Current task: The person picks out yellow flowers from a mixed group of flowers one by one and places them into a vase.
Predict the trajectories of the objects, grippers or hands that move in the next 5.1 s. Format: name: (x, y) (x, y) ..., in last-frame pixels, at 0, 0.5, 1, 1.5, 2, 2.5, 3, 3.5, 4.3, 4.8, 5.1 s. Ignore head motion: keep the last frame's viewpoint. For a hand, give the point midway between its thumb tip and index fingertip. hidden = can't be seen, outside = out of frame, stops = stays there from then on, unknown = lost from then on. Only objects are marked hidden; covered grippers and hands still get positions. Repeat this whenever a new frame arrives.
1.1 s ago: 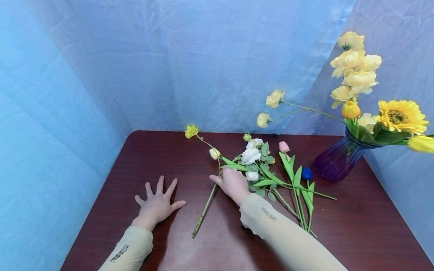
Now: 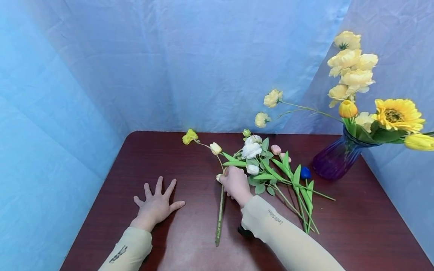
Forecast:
yellow poppy branch: (222, 169) (223, 163) (230, 152) (236, 150) (227, 162) (226, 168) (227, 176) (224, 181) (219, 162) (212, 173) (210, 177)
right hand: (224, 179) (225, 173) (230, 165) (232, 164) (225, 170) (224, 177) (226, 187) (223, 191) (219, 173) (214, 178) (214, 181)

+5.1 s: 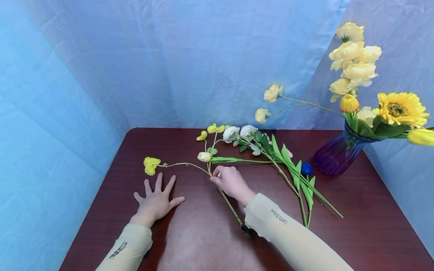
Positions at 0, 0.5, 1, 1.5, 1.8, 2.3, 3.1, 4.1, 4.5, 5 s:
yellow poppy branch: (210, 173) (208, 173) (208, 173) (208, 173) (208, 173) (208, 173) (208, 174) (222, 136) (253, 125) (277, 120)
pale yellow tulip: (241, 160) (241, 160) (243, 161) (243, 161) (248, 157) (255, 163) stops
right hand: (214, 178) (234, 162) (247, 163) (248, 164) (253, 161) (260, 169) (214, 178) (237, 142) (268, 129) (293, 123)

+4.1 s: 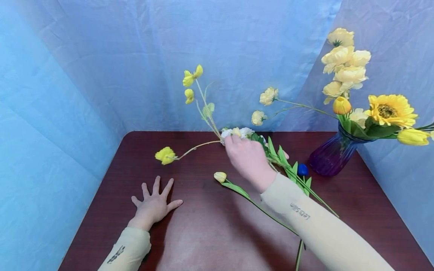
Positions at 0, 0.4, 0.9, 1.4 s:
yellow poppy branch: (219, 139) (249, 127) (273, 122) (288, 113)
right hand: (234, 144) (264, 131) (288, 124) (297, 115)

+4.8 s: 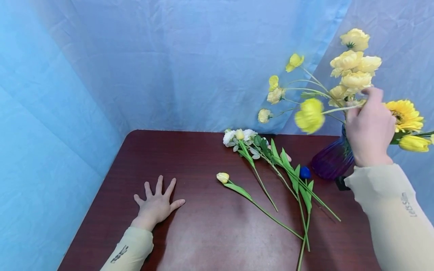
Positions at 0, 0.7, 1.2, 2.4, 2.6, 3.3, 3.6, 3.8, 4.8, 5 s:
small yellow tulip: (252, 199) (252, 199) (252, 200) (254, 181) (262, 173) (306, 146) (318, 138) (328, 134) (370, 118) (370, 123)

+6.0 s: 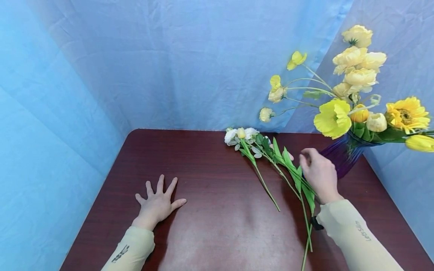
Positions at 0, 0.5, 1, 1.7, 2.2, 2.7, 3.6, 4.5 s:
pale yellow tulip: (256, 166) (256, 166) (256, 167) (255, 165) (260, 160) (282, 156) (314, 141) (352, 108)
right hand: (303, 154) (266, 168) (259, 171) (258, 168) (264, 162) (290, 153) (321, 140) (362, 129)

